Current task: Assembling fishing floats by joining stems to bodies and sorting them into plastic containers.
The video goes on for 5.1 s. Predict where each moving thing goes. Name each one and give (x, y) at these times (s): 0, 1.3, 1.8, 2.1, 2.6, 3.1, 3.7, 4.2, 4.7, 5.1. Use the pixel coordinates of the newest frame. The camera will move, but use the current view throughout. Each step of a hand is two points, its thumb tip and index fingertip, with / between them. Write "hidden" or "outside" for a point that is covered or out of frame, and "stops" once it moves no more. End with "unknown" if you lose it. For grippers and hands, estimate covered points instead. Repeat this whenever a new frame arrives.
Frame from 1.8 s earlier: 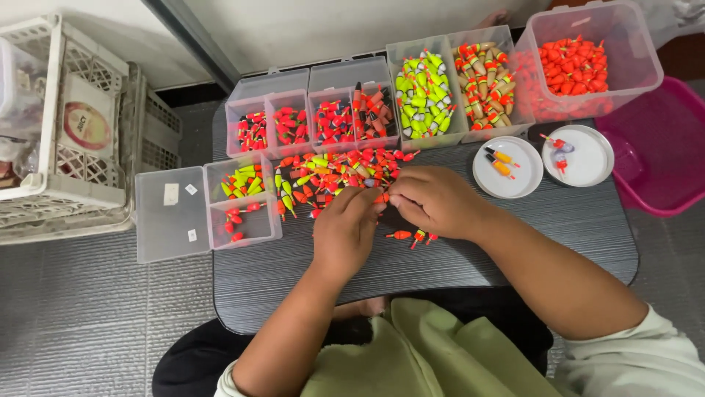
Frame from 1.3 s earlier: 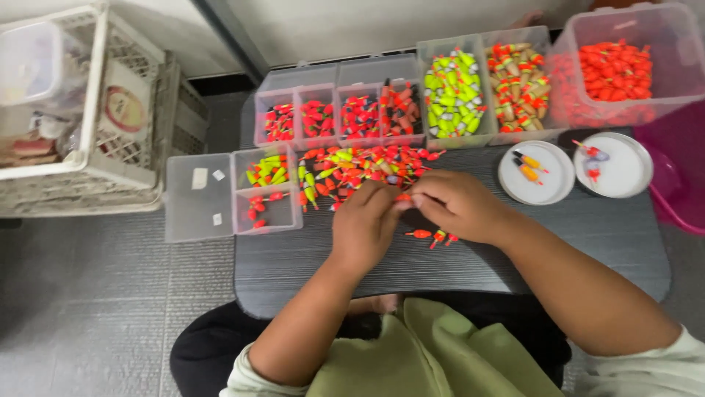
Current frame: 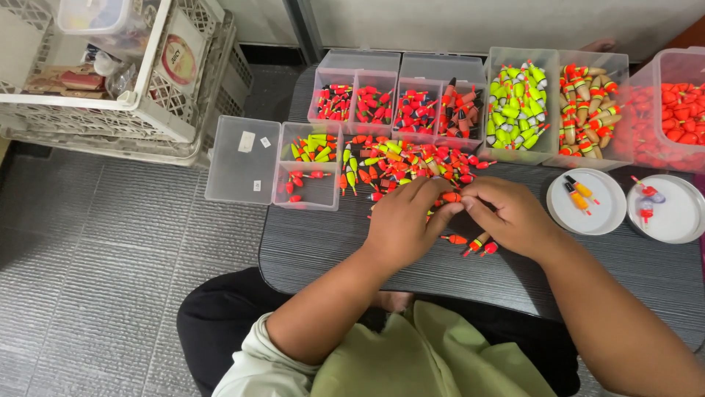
left hand: (456, 206)/(451, 188) (450, 197)/(451, 192) (450, 197)/(450, 186) (446, 200)/(442, 198) (446, 201)/(445, 196) (445, 201)/(444, 199) (447, 200)/(446, 197) (449, 200)/(448, 197) (445, 199)/(445, 194) (347, 130)/(345, 122)
right hand: (467, 199)/(459, 204) (643, 112)/(661, 91) (468, 202)/(477, 195) (455, 206)/(448, 192) (455, 202)/(455, 191) (458, 202)/(453, 192) (467, 194)/(463, 205) (462, 194)/(462, 207) (461, 195)/(460, 203) (449, 200)/(446, 182)

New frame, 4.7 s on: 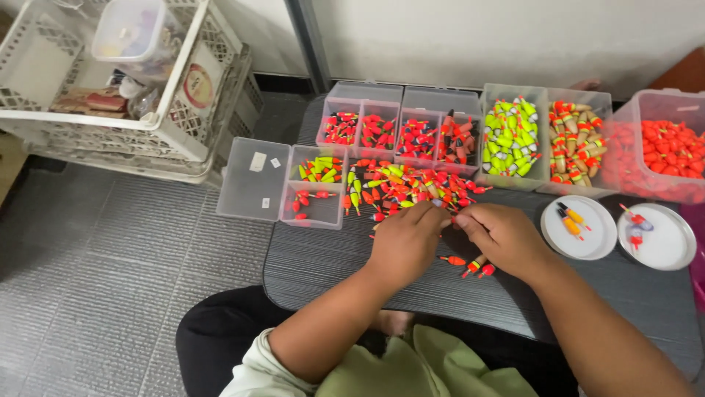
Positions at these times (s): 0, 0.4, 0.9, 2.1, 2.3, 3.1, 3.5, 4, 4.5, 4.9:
left hand: (444, 221)/(444, 217) (353, 154)/(352, 147) (357, 148)/(361, 139) (425, 212)/(431, 206) (429, 215)/(434, 207) (433, 212)/(435, 206) (430, 209)/(435, 200) (426, 202)/(431, 196) (423, 188)/(426, 188) (434, 196)/(437, 196)
right hand: (460, 218)/(459, 225) (448, 223)/(445, 205) (455, 226)/(451, 215) (442, 231)/(444, 222) (442, 233)/(445, 221) (447, 220)/(450, 211) (458, 208)/(459, 198) (459, 215)/(460, 196) (430, 239)/(445, 225) (453, 208)/(473, 179)

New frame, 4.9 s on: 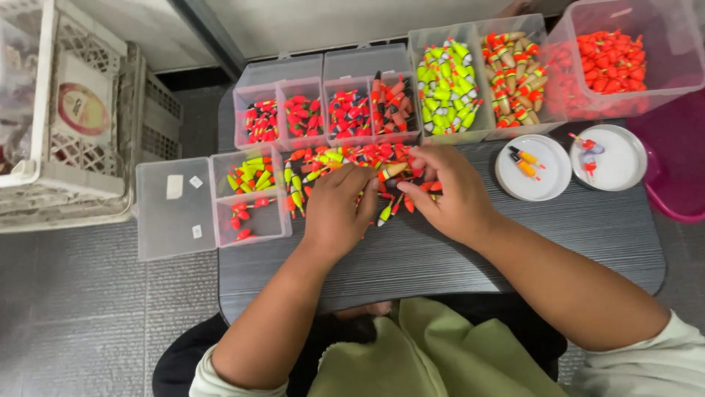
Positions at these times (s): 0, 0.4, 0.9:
tan float with orange tip: (392, 170) (401, 185) (400, 191)
left hand: (375, 179)/(378, 178) (388, 187)/(388, 186) (386, 193)/(386, 191)
right hand: (398, 186)/(410, 150) (400, 184)/(400, 172) (397, 193)/(396, 180)

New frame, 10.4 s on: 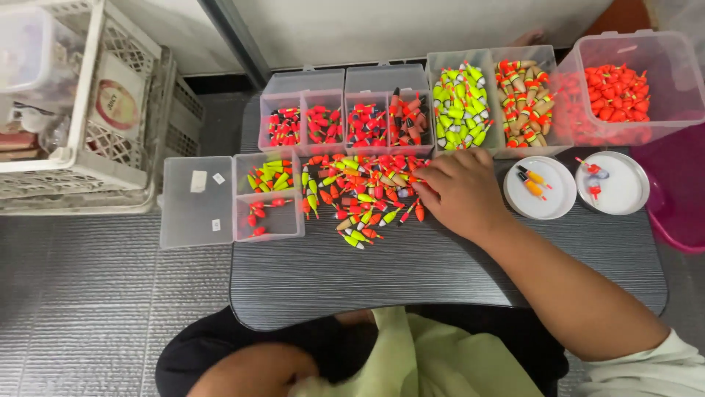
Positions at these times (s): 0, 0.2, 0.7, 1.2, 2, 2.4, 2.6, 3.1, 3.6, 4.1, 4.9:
neon yellow float with white end: hidden hidden hidden hidden hidden hidden hidden (391, 228) (406, 206) (408, 200) (408, 196)
left hand: (320, 380)/(324, 383) (351, 298)/(364, 277) (405, 194)/(398, 191) (412, 201)/(403, 192) (412, 199)/(408, 187) (411, 198)/(408, 187) (403, 199)/(404, 192) (279, 175)/(266, 158) (400, 208)/(393, 203) (409, 207)/(404, 195) (401, 202)/(402, 189)
right hand: (416, 183)/(417, 174) (420, 184)/(421, 179) (427, 195)/(423, 188) (433, 190)/(425, 188) (431, 192)/(429, 192) (428, 193)/(425, 191) (427, 198)/(423, 194) (397, 229)/(402, 217) (411, 208)/(412, 197) (421, 198)/(420, 202) (420, 199)/(413, 195)

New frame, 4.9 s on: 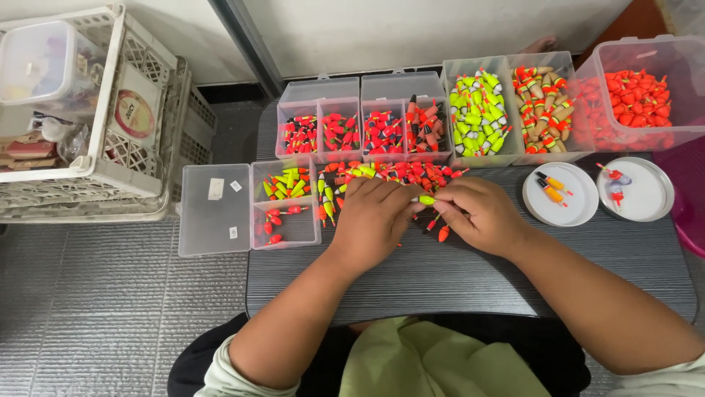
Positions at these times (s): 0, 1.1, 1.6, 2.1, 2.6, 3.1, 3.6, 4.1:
left hand: (419, 205)/(420, 191) (422, 207)/(418, 196) (408, 197)/(407, 173) (407, 200)/(411, 186) (414, 204)/(416, 194) (411, 200)/(411, 194) stops
right hand: (437, 202)/(429, 198) (436, 204)/(429, 201) (490, 146)/(499, 125) (425, 204)/(426, 188) (426, 200)/(421, 190) (429, 205)/(431, 191) stops

